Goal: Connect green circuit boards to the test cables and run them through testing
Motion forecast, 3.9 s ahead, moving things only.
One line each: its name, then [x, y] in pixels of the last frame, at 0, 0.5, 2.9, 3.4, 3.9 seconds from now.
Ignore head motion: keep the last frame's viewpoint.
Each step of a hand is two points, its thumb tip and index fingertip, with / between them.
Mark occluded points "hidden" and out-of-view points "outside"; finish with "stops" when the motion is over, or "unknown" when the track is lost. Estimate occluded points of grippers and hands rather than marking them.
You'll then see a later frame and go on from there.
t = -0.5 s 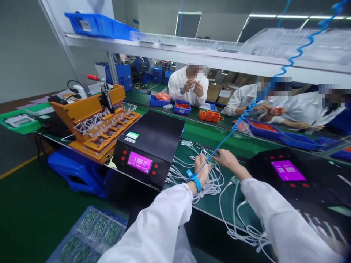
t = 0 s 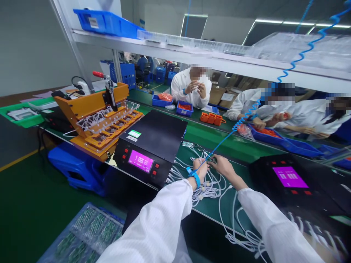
stack of green circuit boards: [212, 159] [213, 158] [210, 140] [206, 148] [221, 143]
left hand: [207, 160]/[206, 160] [211, 156]/[209, 163] [208, 160]/[205, 156] [197, 147]/[199, 147] [207, 155]/[210, 160]
right hand: [210, 162]/[211, 160] [212, 162]/[212, 161] [202, 138]/[204, 139] [204, 150]/[202, 148] [216, 141]/[217, 145]

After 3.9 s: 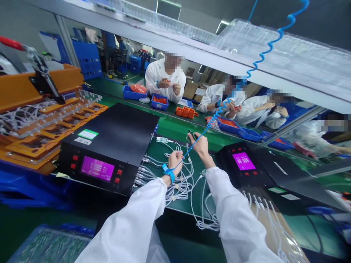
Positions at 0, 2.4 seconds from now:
stack of green circuit boards: [191, 137] [183, 131]
right hand: [188, 135]/[189, 138] [182, 133]/[183, 130]

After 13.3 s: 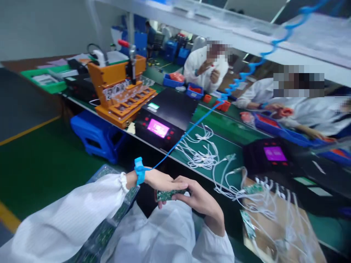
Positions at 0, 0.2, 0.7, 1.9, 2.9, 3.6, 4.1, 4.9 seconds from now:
stack of green circuit boards: [169, 194] [209, 192] [237, 144] [214, 103] [220, 104] [217, 105] [216, 104] [221, 103]
left hand: [189, 187]/[170, 194] [229, 181]/[211, 204] [254, 140]/[245, 146] [220, 111]/[219, 106] [226, 112]/[223, 107] [224, 111]/[220, 107] [225, 111]/[219, 107] [228, 111]/[224, 106]
right hand: [171, 196]/[171, 190] [211, 195]/[209, 182] [242, 145]/[235, 142] [218, 120]/[215, 122] [222, 120]/[216, 122] [222, 120]/[218, 121] [223, 121]/[220, 122] [223, 119]/[217, 122]

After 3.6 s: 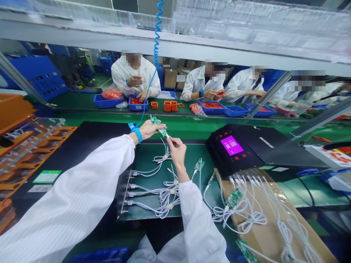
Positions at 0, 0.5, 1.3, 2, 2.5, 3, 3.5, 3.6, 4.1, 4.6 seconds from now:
green circuit board: [163, 132] [162, 130] [165, 131] [165, 132] [165, 133] [166, 130] [170, 127] [170, 127] [169, 131] [172, 129]
left hand: [167, 126]/[161, 121] [167, 125]/[160, 122] [170, 126]/[164, 120] [171, 127]/[165, 121] [171, 129]/[167, 123] [174, 127]/[166, 124] [173, 126]/[164, 127] [173, 127]/[163, 129] [172, 130]/[162, 132] [170, 128]/[165, 129]
right hand: [168, 138]/[167, 138] [170, 138]/[170, 137] [169, 136]/[167, 139] [170, 137]/[168, 140] [169, 138]/[167, 140] [170, 138]/[167, 139] [172, 138]/[171, 138] [173, 138]/[171, 138] [171, 139]/[170, 140] [161, 145]/[161, 143]

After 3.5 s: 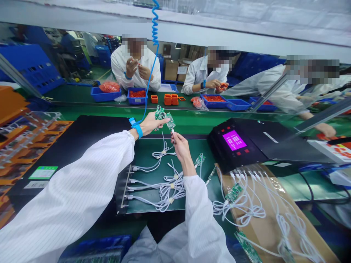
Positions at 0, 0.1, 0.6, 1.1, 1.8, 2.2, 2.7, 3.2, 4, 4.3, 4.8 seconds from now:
stack of green circuit boards: [160, 113] [160, 114] [161, 116] [163, 115] [161, 119] [164, 120] [167, 128] [167, 129] [171, 133] stops
green circuit board: [170, 121] [171, 121] [169, 125] [172, 123] [170, 125] [173, 127] [176, 134] [177, 134] hidden hidden hidden
left hand: [173, 120]/[164, 121] [173, 121]/[163, 123] [172, 125]/[162, 126] [171, 122]/[166, 123] [168, 123]/[164, 126] [172, 124]/[168, 124] [171, 133]/[170, 133] [170, 133]/[169, 133] [171, 135]/[173, 133] stops
right hand: [172, 133]/[171, 133] [173, 133]/[171, 133] [172, 134]/[170, 135] [161, 139]/[161, 138] [160, 139]/[157, 136] [164, 141]/[161, 140] [169, 139]/[168, 137] [173, 135]/[171, 134] [176, 136]/[173, 135] [175, 136]/[173, 135] [177, 135]/[176, 135]

